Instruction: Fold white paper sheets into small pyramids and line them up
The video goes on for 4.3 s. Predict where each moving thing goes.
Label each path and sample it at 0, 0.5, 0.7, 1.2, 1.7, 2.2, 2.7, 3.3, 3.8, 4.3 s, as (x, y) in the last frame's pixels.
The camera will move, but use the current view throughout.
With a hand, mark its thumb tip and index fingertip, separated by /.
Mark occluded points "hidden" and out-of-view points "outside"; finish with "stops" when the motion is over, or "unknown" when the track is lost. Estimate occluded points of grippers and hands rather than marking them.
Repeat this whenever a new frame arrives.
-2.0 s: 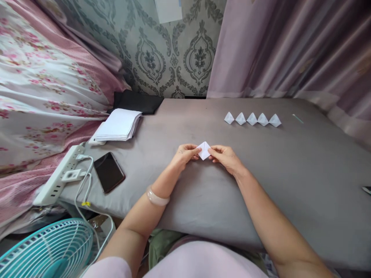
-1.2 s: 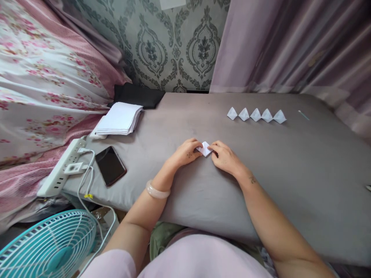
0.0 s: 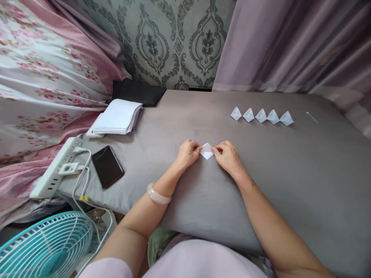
left hand: (201, 148)/(201, 150) (204, 154)/(204, 152) (204, 153)/(204, 153) (203, 148)/(203, 152) (204, 147)/(201, 152) (203, 148)/(200, 151) (202, 148)/(199, 150) (198, 149)/(199, 148) stops

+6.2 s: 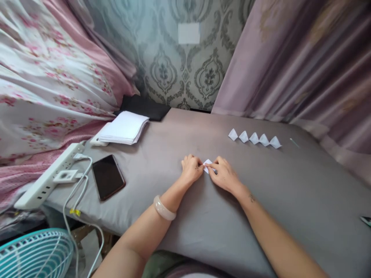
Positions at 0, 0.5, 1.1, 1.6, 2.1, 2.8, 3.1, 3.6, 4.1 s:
small folded white paper: (208, 166) (211, 168) (212, 167) (213, 168) (215, 158) (216, 163) (214, 162) (213, 161) (211, 163)
left hand: (204, 165)/(203, 166) (205, 167)/(204, 166) (212, 164)/(208, 157) (215, 160)/(209, 153) (219, 164)/(214, 161) (219, 165)/(215, 168) (215, 164)/(210, 166) (210, 163)/(207, 164) (207, 166)/(206, 167)
right hand: (209, 167)/(207, 169) (214, 167)/(213, 158) (213, 165)/(215, 157) (215, 167)/(217, 169) (219, 161)/(217, 159) (221, 163)/(220, 165) (218, 164)/(217, 164) (218, 164)/(214, 167) (216, 167)/(215, 169)

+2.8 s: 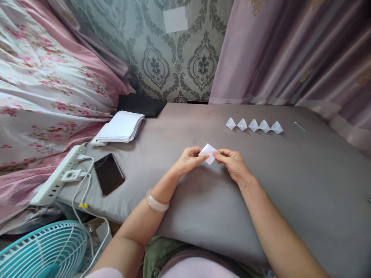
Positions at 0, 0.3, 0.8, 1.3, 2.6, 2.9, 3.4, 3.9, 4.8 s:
left hand: (210, 155)/(208, 158) (207, 154)/(203, 157) (204, 154)/(201, 156) (202, 157)/(201, 158) (200, 154)/(198, 156) (199, 154)/(202, 151) (200, 154)/(207, 154) (198, 154)/(208, 154) (200, 154)/(199, 155)
right hand: (212, 153)/(212, 155) (210, 154)/(210, 154) (211, 154)/(209, 157) (211, 158)/(210, 160) (211, 155)/(213, 159) (211, 155)/(214, 158) (219, 152)/(216, 151) (203, 164)/(202, 155) (205, 162)/(202, 155)

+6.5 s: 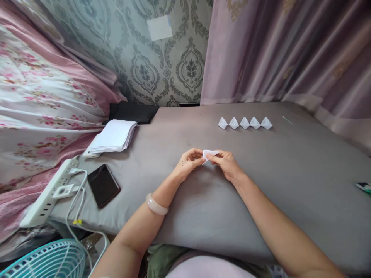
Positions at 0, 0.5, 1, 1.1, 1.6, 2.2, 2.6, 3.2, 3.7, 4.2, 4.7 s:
small folded white paper: (209, 155) (202, 150) (200, 150) (201, 150) (205, 157) (206, 168) (204, 157) (203, 153) (203, 157) (205, 156) (199, 155)
left hand: (208, 159)/(204, 155) (200, 152)/(199, 152) (201, 150)/(199, 151) (202, 151)/(200, 152) (205, 154)/(207, 158) (205, 166)/(203, 170) (205, 160)/(202, 158) (204, 156)/(202, 153) (201, 154)/(200, 154) (205, 159)/(202, 162) (202, 157)/(199, 161)
right hand: (205, 155)/(206, 156) (204, 154)/(205, 149) (204, 153)/(203, 152) (204, 153)/(203, 152) (207, 158)/(203, 159) (209, 168)/(207, 173) (205, 158)/(204, 160) (205, 154)/(203, 152) (204, 156)/(204, 155) (206, 153)/(206, 158) (207, 157)/(199, 156)

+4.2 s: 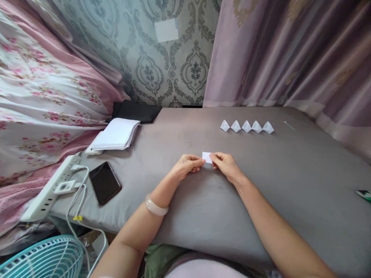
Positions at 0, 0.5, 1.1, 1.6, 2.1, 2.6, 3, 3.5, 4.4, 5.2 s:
left hand: (207, 161)/(204, 164) (204, 158)/(201, 163) (199, 165)/(201, 163) (200, 161)/(201, 163) (200, 158)/(199, 160) (199, 158)/(200, 160) (199, 158)/(199, 159) (199, 159)/(196, 160) stops
right hand: (209, 155)/(208, 159) (209, 159)/(201, 157) (207, 164)/(202, 162) (204, 163)/(203, 163) (206, 160)/(204, 162) (206, 158)/(206, 161) (205, 158)/(207, 162) (205, 162)/(208, 160) stops

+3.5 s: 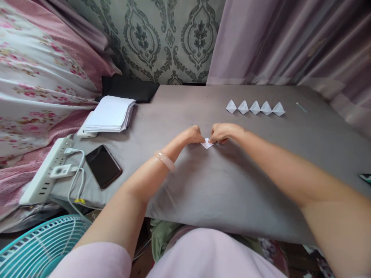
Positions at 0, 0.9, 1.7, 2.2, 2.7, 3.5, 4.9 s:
small folded white paper: (207, 144) (207, 143) (206, 143) (207, 143) (206, 144) (208, 145) (206, 133)
left hand: (203, 143)/(200, 144) (205, 144)/(202, 144) (204, 145)/(199, 144) (204, 142)/(200, 142) (204, 145)/(202, 144) (207, 146)/(206, 143) (206, 136)/(204, 135)
right hand: (210, 145)/(213, 143) (208, 146)/(216, 141) (209, 147)/(215, 141) (210, 145)/(211, 145) (207, 144)/(208, 141) (208, 147)/(208, 141) (204, 138)/(207, 137)

